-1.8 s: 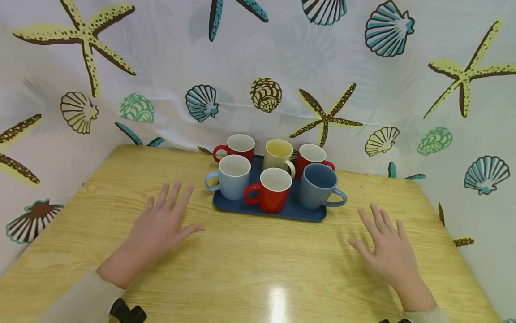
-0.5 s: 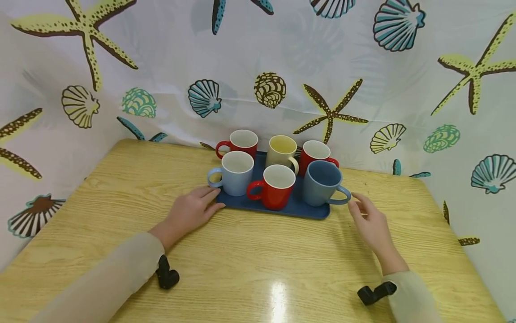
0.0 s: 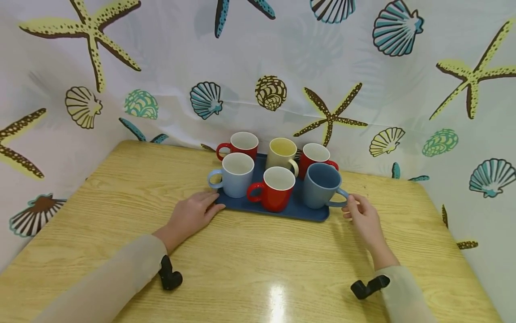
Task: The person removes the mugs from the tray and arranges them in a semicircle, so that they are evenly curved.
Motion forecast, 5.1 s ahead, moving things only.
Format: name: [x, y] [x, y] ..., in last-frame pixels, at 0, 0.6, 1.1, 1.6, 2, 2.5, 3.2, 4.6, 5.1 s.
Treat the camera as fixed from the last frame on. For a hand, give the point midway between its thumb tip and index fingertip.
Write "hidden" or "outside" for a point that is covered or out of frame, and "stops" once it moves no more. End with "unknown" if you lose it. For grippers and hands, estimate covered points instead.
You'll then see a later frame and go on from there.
large dark blue mug: [322, 186] [321, 186] [320, 186] [328, 187] [340, 201] [351, 216] [357, 241] [346, 305] [339, 312]
right hand: [325, 192] [320, 193] [320, 195] [328, 199] [342, 212] [355, 230] [364, 254] [361, 306] [350, 312]

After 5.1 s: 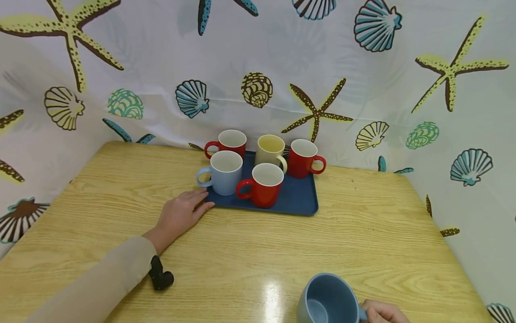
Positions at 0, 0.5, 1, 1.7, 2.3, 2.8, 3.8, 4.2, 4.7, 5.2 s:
right hand: [339, 303] [334, 295] [343, 276] [335, 259] [323, 235] [316, 217] [309, 187] [308, 179] [306, 168] [304, 163]

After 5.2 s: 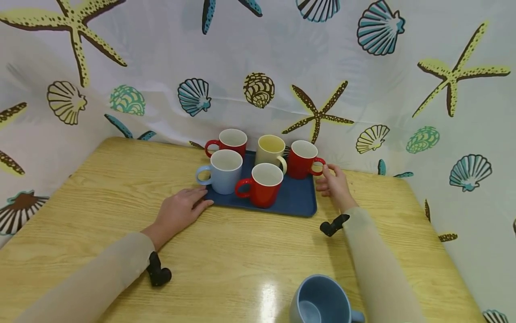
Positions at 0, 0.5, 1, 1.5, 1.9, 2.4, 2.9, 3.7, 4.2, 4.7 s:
red mug with white inside: [302, 160] [302, 159] [302, 161] [305, 167] [313, 175] [312, 196] [305, 215] [296, 243] [295, 254] [298, 260]
right hand: [304, 164] [301, 164] [300, 169] [303, 173] [312, 183] [313, 203] [312, 219] [307, 241] [306, 249] [307, 254]

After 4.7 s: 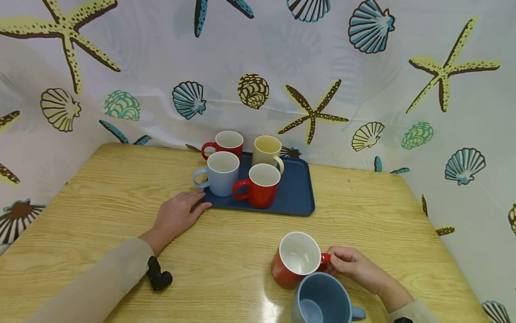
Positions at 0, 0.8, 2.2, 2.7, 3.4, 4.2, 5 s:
right hand: [306, 253] [309, 260] [309, 238] [307, 229] [292, 204] [281, 181] [272, 168]

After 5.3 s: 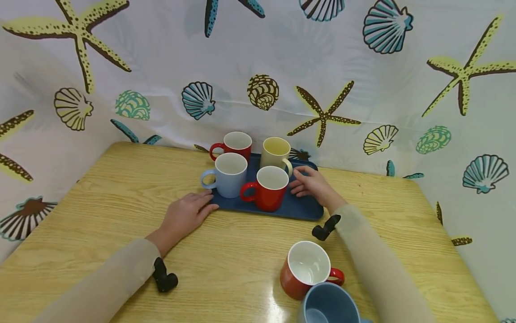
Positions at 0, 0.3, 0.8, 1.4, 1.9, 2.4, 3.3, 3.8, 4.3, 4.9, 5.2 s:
pale yellow mug: [275, 154] [275, 154] [275, 154] [278, 156] [286, 163] [293, 169] [302, 177] [312, 185] [314, 196] [300, 212] [294, 219]
right hand: [277, 169] [275, 167] [270, 169] [275, 170] [282, 174] [289, 178] [300, 186] [309, 194] [315, 206] [307, 220] [303, 225]

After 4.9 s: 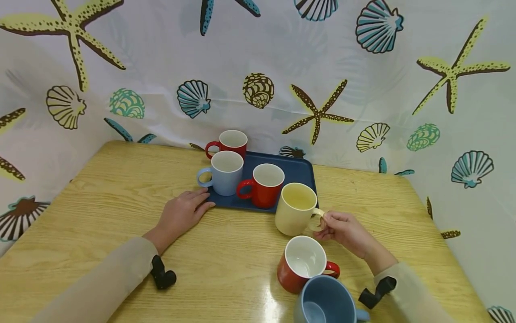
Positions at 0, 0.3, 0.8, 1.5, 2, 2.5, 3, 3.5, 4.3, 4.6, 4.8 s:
pale yellow mug: [296, 209] [290, 215] [285, 221] [282, 229] stops
right hand: [303, 217] [299, 222] [295, 227] [293, 231] [293, 234] [297, 227] [299, 213] [307, 191] [293, 198] [291, 201] [291, 203]

